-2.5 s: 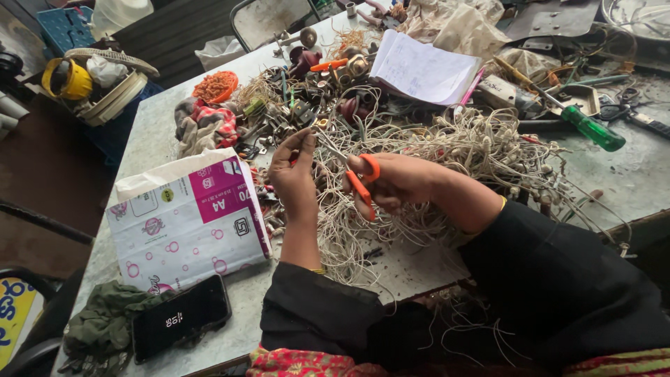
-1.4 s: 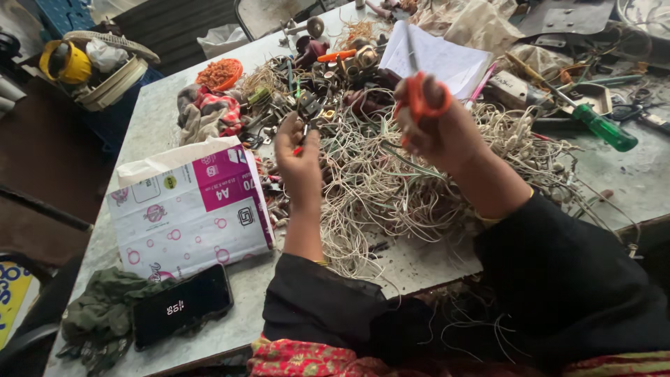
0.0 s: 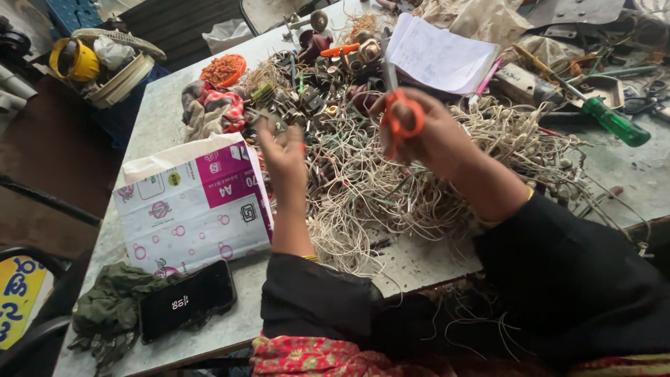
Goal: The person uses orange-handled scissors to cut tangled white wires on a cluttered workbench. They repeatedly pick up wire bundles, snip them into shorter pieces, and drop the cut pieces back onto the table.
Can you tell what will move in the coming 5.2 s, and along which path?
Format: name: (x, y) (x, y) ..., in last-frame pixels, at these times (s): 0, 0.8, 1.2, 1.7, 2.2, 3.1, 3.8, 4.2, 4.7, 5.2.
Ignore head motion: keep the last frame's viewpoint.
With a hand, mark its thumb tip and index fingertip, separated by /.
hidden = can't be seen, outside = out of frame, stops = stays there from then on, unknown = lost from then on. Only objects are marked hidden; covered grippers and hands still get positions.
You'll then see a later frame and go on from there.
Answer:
orange-handled scissors: (396, 99) (426, 68) (388, 84) (435, 173) (582, 102) hidden (430, 116) (404, 128) (411, 180) (400, 186)
tangled bundle of white wires: (424, 173) (424, 173) (424, 173) (455, 161) (435, 172) (489, 177) (413, 162) stops
stiff dark gray wire: hidden (427, 166) (379, 129) (384, 147) (388, 160) (407, 162) (398, 182) (369, 137) (389, 139) (391, 140)
left hand: (293, 126)/(268, 113) (407, 155)/(402, 151) (376, 134)/(370, 128) (367, 139)/(356, 137) (366, 146)/(360, 131) (388, 153)/(380, 142) (379, 145)/(349, 107) (379, 143)/(380, 132) (370, 140)/(369, 131) (368, 135)/(366, 128)
right hand: (395, 104)/(378, 113) (437, 69)/(403, 83) (389, 107)/(371, 106) (442, 182)/(432, 159) (526, 126)/(561, 90) (668, 199)/outside (417, 132)/(418, 108) (401, 140)/(396, 114) (407, 195)/(393, 198) (407, 188)/(393, 209)

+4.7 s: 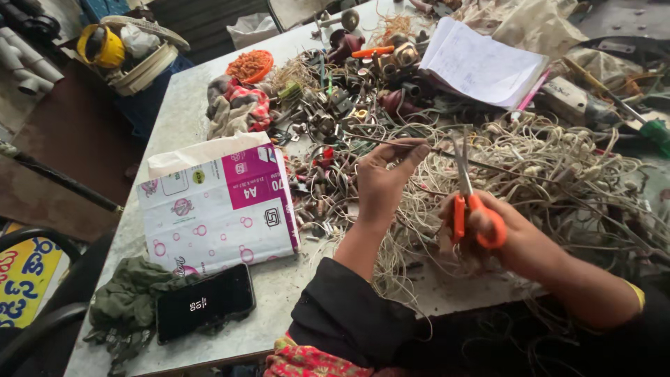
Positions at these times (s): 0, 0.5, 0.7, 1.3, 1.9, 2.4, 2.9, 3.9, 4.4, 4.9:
orange-handled scissors: (468, 199) (453, 204) (457, 196) (454, 199) (452, 201) (452, 204) (462, 197) (455, 207) (483, 213) (473, 213)
stiff dark gray wire: (450, 154) (452, 155) (463, 161) (476, 174) (468, 171) (467, 171) (465, 169) (462, 190) (461, 200) (458, 195)
left hand: (424, 152)/(423, 143) (424, 147)/(421, 139) (427, 152)/(424, 144) (433, 164)/(431, 166) (430, 158)/(425, 158) (432, 158)/(427, 160) (447, 166)/(439, 174) (399, 145)/(389, 131) (457, 202)/(460, 180) (455, 203)/(458, 182)
right hand: (465, 216)/(443, 215) (462, 207)/(441, 227) (462, 207)/(440, 216) (455, 219)/(431, 198) (450, 225)/(429, 200) (455, 229)/(426, 203) (472, 220)/(435, 196) (450, 232)/(443, 229) (505, 249)/(454, 229) (482, 251)/(449, 229)

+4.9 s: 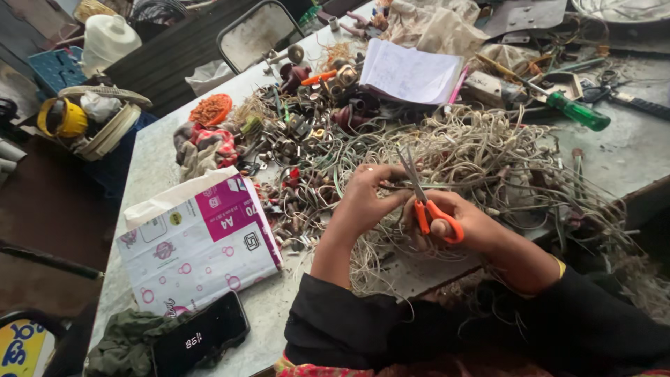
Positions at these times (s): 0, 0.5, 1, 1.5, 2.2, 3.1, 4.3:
orange-handled scissors: (423, 200) (420, 203) (433, 213) (425, 200) (428, 216) (585, 198) (663, 244)
tangled bundle of white wires: (466, 168) (466, 168) (466, 168) (466, 168) (466, 168) (437, 177) (471, 170)
stiff dark gray wire: (408, 187) (413, 171) (414, 165) (424, 175) (413, 173) hidden (408, 171)
left hand: (408, 196)/(407, 176) (397, 169)/(389, 152) (386, 162)/(385, 149) (403, 180)/(404, 169) (397, 180)/(396, 169) (489, 235)/(487, 213) (493, 226)/(494, 193)
right hand: (435, 231)/(408, 220) (429, 232)/(406, 221) (451, 217)/(426, 240) (425, 207)/(421, 225) (413, 227)/(421, 230) (552, 195)/(573, 174) (634, 266)/(633, 253)

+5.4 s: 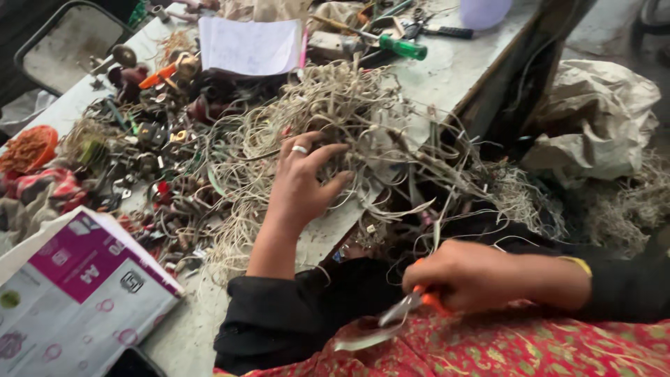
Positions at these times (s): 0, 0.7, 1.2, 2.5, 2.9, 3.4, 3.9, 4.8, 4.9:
orange-handled scissors: (416, 299) (379, 192) (496, 103) (486, 138) (484, 146) (475, 178) (487, 192) (456, 177) (453, 183)
flat gray-green cable strip: (366, 337) (320, 182) (335, 175) (343, 176) (342, 174) (332, 165) (318, 164) (309, 163) (312, 162)
left hand: (351, 178)/(342, 146) (357, 185)/(362, 167) (362, 189)/(364, 174) (367, 190)/(366, 174) (365, 189)/(367, 175) (347, 173)/(347, 167) (326, 173)/(326, 167) (322, 172)/(322, 166) (320, 171)/(321, 164)
right hand: (431, 299)/(417, 291) (380, 197)/(366, 175) (468, 113)/(476, 103) (482, 152)/(486, 131) (479, 161)/(479, 144) (474, 188)/(468, 180) (484, 210)/(478, 199) (456, 190)/(449, 172) (456, 192)/(448, 179)

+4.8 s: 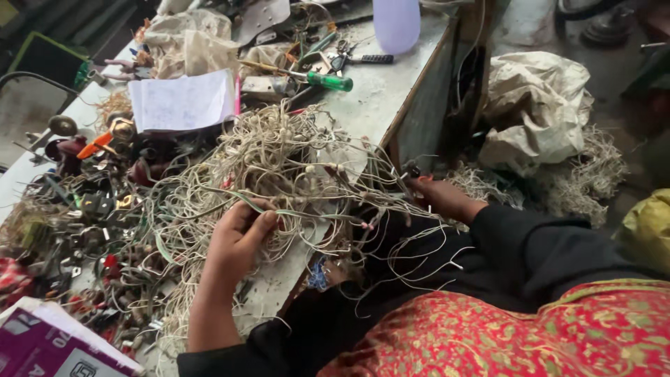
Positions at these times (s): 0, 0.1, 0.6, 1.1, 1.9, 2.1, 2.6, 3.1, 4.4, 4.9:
orange-handled scissors: (417, 184) (417, 190) (440, 207) (503, 129) (441, 171) (347, 166) (155, 253) (180, 251) (142, 222) (124, 229)
flat gray-green cable strip: (256, 207) (260, 205) (257, 203) (259, 203) (105, 242) (104, 229) (97, 217) (128, 222) (120, 200) (113, 205)
left hand: (271, 213)/(271, 207) (269, 213)/(270, 205) (266, 211)/(267, 204) (271, 210)/(272, 202) (117, 247)/(115, 235) (117, 232)/(123, 219) (104, 220)/(112, 217) (130, 230)/(132, 221) (153, 210)/(143, 208) (141, 214)/(139, 212)
right hand: (420, 198)/(409, 181) (421, 199)/(411, 187) (454, 215)/(439, 206) (500, 140)/(497, 124) (432, 189)/(410, 170) (342, 199)/(307, 170) (143, 272)/(167, 278) (177, 268)/(201, 277) (173, 234)/(134, 194) (164, 243)/(124, 198)

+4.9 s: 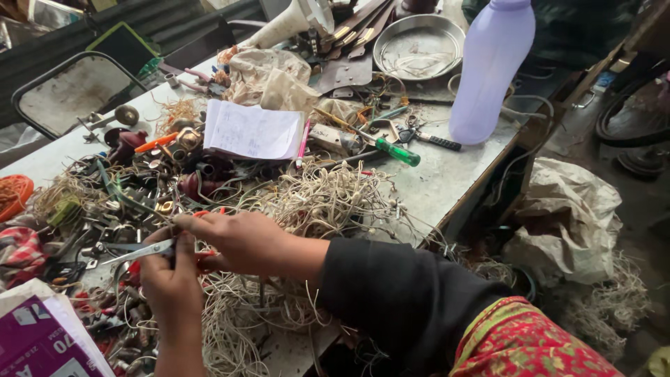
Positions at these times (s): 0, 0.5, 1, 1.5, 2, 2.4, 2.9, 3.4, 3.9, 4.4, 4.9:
orange-handled scissors: (167, 246) (177, 226) (168, 240) (177, 301) (174, 289) (178, 266) (178, 264) (184, 248) (220, 189) (201, 240) (205, 286)
flat gray-green cable strip: (162, 218) (165, 238) (144, 246) (128, 247) (111, 248) (122, 248) (108, 254) hidden hidden hidden hidden
left hand: (186, 234)/(181, 230) (156, 242)/(160, 239) (158, 245)/(157, 244) (129, 249)/(131, 247) (123, 245)/(126, 252) (139, 243)/(141, 244) (132, 244)/(135, 241) (143, 246)/(105, 248) (188, 253)/(184, 246) (186, 253)/(185, 243) (177, 251)/(174, 235)
right hand: (197, 269)/(178, 216) (200, 255)/(189, 217) (188, 264)/(169, 217) (177, 318)/(173, 310) (172, 286)/(180, 313) (180, 259)/(172, 290) (180, 255)/(173, 286) (194, 244)/(182, 266) (250, 172)/(208, 211) (228, 233)/(199, 268) (214, 282)/(211, 308)

